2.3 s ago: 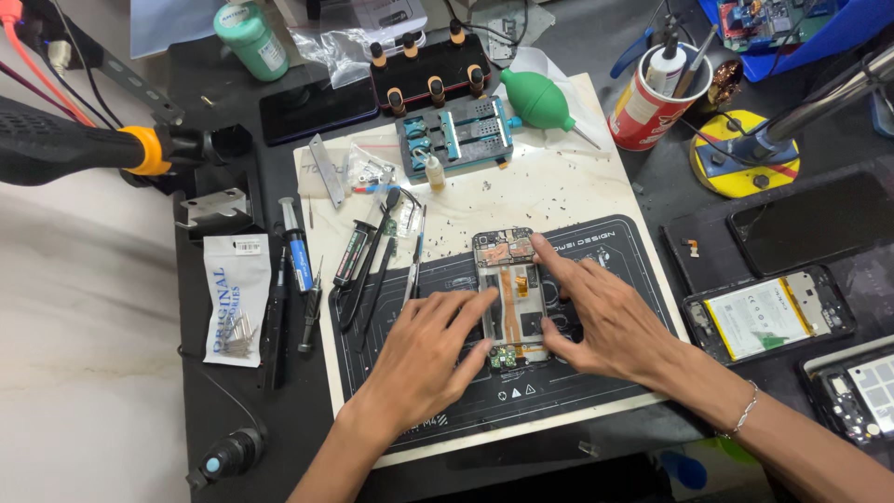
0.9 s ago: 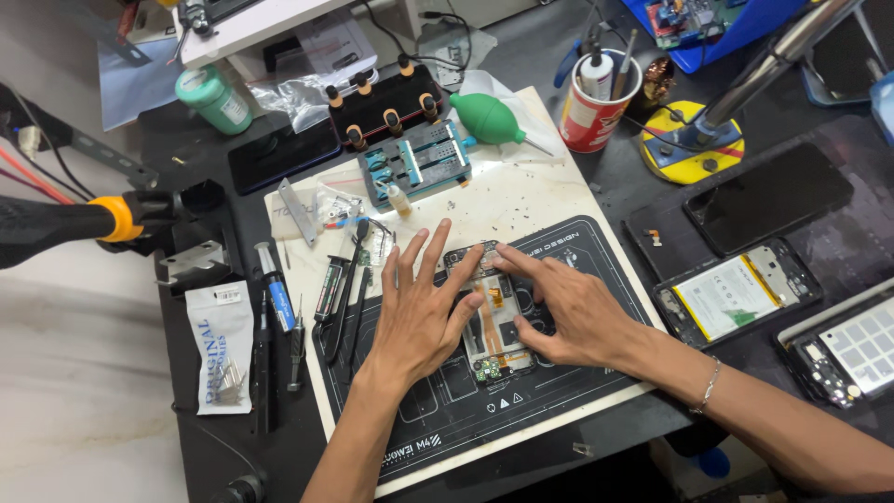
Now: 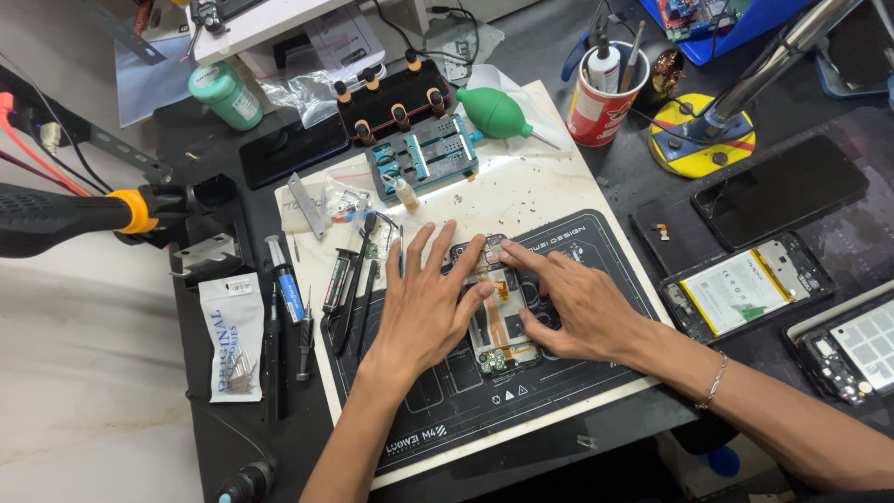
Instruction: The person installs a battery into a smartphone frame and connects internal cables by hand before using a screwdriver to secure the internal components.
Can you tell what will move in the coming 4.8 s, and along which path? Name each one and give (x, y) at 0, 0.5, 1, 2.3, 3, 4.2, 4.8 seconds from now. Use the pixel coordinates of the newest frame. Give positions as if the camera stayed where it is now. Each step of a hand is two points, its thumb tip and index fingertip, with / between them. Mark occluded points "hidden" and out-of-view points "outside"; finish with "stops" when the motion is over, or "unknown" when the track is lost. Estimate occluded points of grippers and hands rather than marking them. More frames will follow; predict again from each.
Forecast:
left hand: (490, 287)/(480, 238) (482, 270)/(477, 242) (492, 283)/(482, 241) (502, 381)/(480, 242) (471, 331)/(476, 303) (474, 320)/(480, 317) (587, 287)/(574, 286)
right hand: (524, 315)/(506, 237) (524, 316)/(506, 239) (524, 315)/(507, 243) (527, 317)/(509, 247) (550, 356)/(538, 294) (586, 355)/(570, 309) (683, 325)/(687, 290)

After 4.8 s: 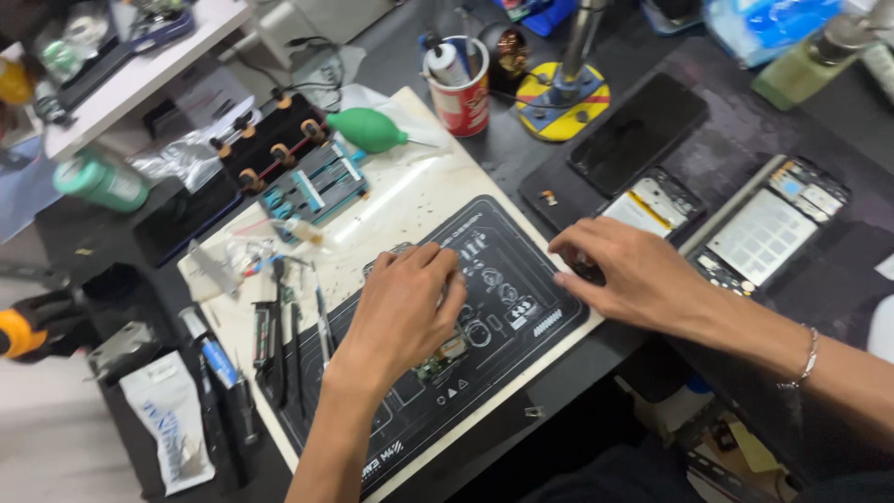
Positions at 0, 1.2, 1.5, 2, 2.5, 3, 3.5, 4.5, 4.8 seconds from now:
white phone battery with yellow edges: (636, 217) (636, 217) (636, 217) (636, 217) (608, 229) (610, 228) (581, 259) (423, 317) (420, 317)
left hand: (459, 276)/(451, 278) (568, 260)/(577, 237) (564, 263)/(579, 235) (557, 261)/(577, 235) (559, 262)/(575, 235) (557, 256)/(574, 227) (521, 260)/(529, 221) (389, 312)/(387, 290) (368, 312)/(376, 289)
right hand: (561, 283)/(557, 250) (651, 256)/(670, 223) (626, 273)/(665, 209) (617, 277)/(664, 213) (630, 263)/(661, 211) (654, 224)/(648, 210) (621, 233)/(603, 229) (451, 325)/(431, 273) (443, 323)/(426, 278)

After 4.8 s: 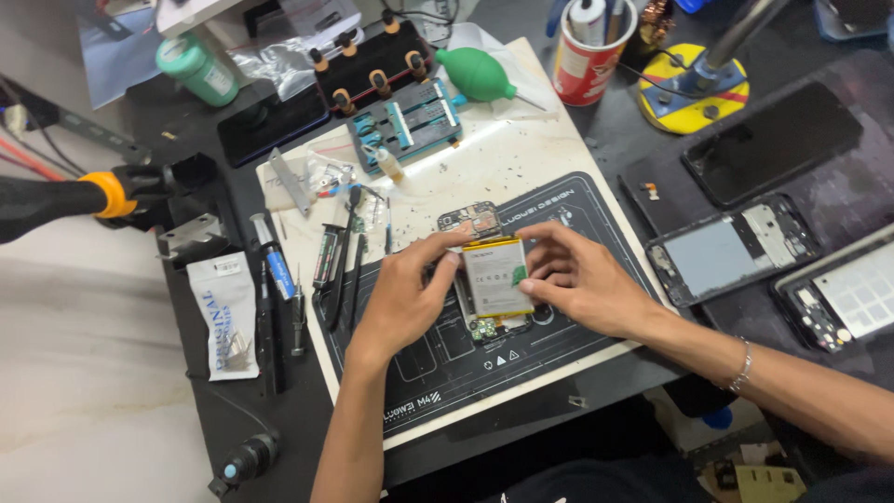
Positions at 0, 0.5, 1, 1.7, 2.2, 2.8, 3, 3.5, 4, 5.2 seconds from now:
white phone battery with yellow edges: (497, 277) (510, 296) (489, 288) (479, 277) (473, 279) stops
left hand: (452, 257)/(464, 236) (437, 257)/(453, 237) (432, 256)/(446, 238) (430, 263)/(438, 241) (429, 271)/(434, 245) (426, 268)/(429, 250) (426, 269)/(428, 251) (426, 268)/(431, 246) (429, 270)/(431, 246) (434, 267)/(430, 248)
right hand: (524, 289)/(514, 239) (533, 298)/(515, 257) (511, 294)/(501, 248) (503, 282)/(495, 234) (498, 284)/(487, 248) (500, 284)/(491, 245) (501, 282)/(491, 244) (499, 279)/(488, 243) (502, 280)/(487, 239) (497, 280)/(479, 237)

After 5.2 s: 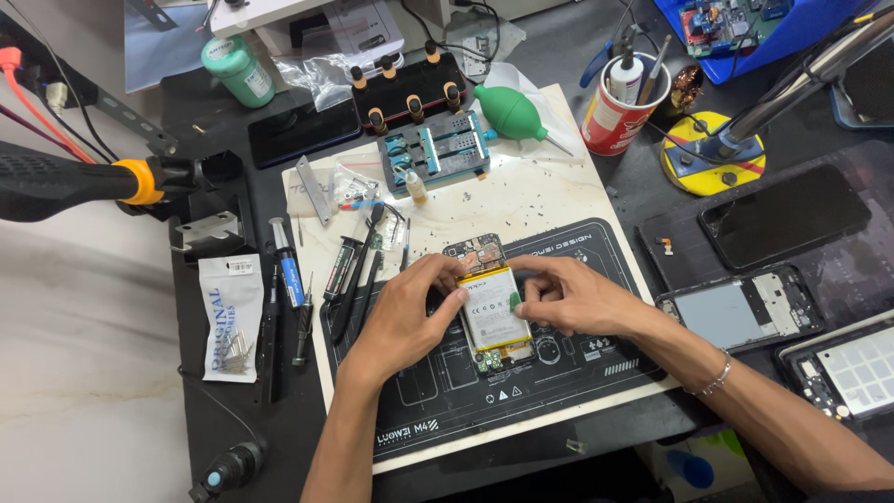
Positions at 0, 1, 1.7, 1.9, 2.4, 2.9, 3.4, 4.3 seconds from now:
left hand: (464, 294)/(460, 274) (467, 296)/(467, 276) (470, 296)/(477, 270) (471, 297)/(480, 271) (471, 298)/(482, 267) (464, 300)/(472, 268) (461, 303)/(465, 272) (464, 296)/(462, 272)
right hand: (521, 314)/(505, 268) (518, 307)/(502, 258) (510, 304)/(499, 274) (509, 304)/(500, 269) (508, 305)/(495, 255) (526, 348)/(513, 259) (528, 342)/(509, 259) (519, 340)/(506, 265)

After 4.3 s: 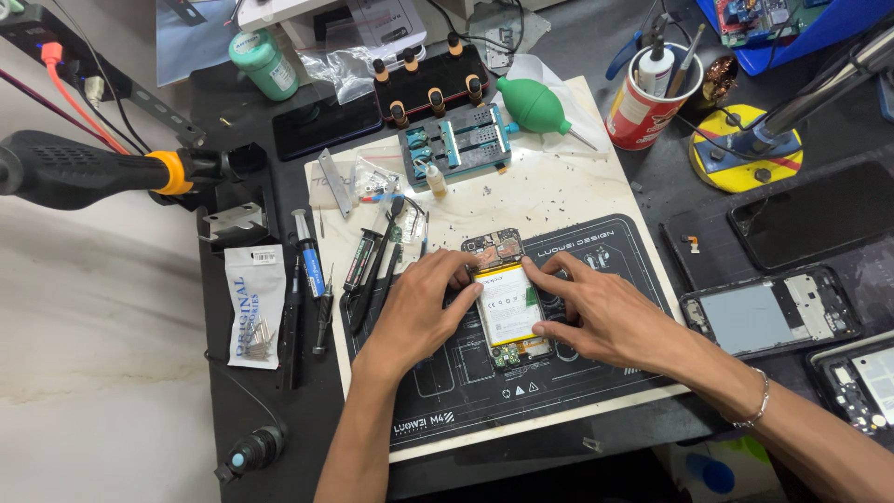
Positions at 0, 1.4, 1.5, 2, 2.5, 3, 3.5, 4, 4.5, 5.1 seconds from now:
white phone battery with yellow edges: (510, 305) (508, 304) (508, 303) (526, 296) stops
black and silver motherboard cover: (819, 303) (819, 303) (819, 303) (819, 303) (819, 303) (819, 303) (819, 303) (819, 303) (819, 290) (816, 284)
left hand: (477, 289)/(475, 266) (492, 306)/(481, 256) (499, 322)/(482, 254) (511, 329)/(491, 238) (562, 275)/(544, 275) (665, 263)/(664, 254) (795, 299)/(819, 289) (837, 307)/(866, 288) (833, 306)/(848, 289) (833, 308)/(841, 292)
right hand: (532, 334)/(520, 260) (535, 336)/(519, 289) (535, 336)/(517, 295) (548, 336)/(522, 288) (628, 345)/(625, 311) (759, 334)/(770, 325) (857, 356)/outside (865, 337)/outside (853, 336)/outside (850, 330)/outside

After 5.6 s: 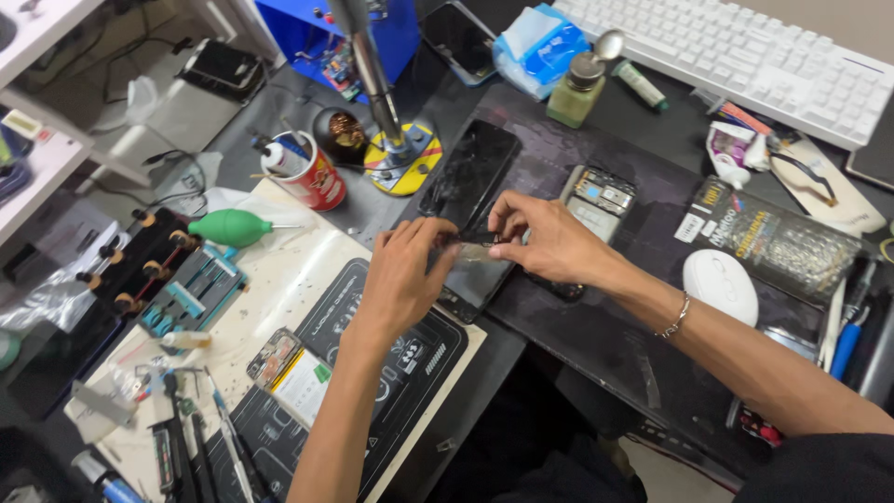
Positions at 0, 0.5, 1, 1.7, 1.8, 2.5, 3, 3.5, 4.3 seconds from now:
black and silver motherboard cover: (475, 245) (382, 303) (298, 355) (274, 367) stops
left hand: (456, 252)/(452, 235) (351, 313)/(346, 301) (292, 381)/(278, 363) (227, 398)/(227, 379) (229, 397)/(228, 380) (235, 401)/(228, 386) (245, 399)/(229, 387) (228, 392)/(219, 392) (233, 392)/(227, 388)
right hand: (491, 253)/(497, 229) (403, 298)/(389, 292) (307, 368)/(306, 353) (279, 372)/(243, 358) (282, 373)/(254, 353) (286, 363)/(263, 349) (284, 365)/(259, 347) (289, 353)/(252, 341) (290, 360)/(265, 344)

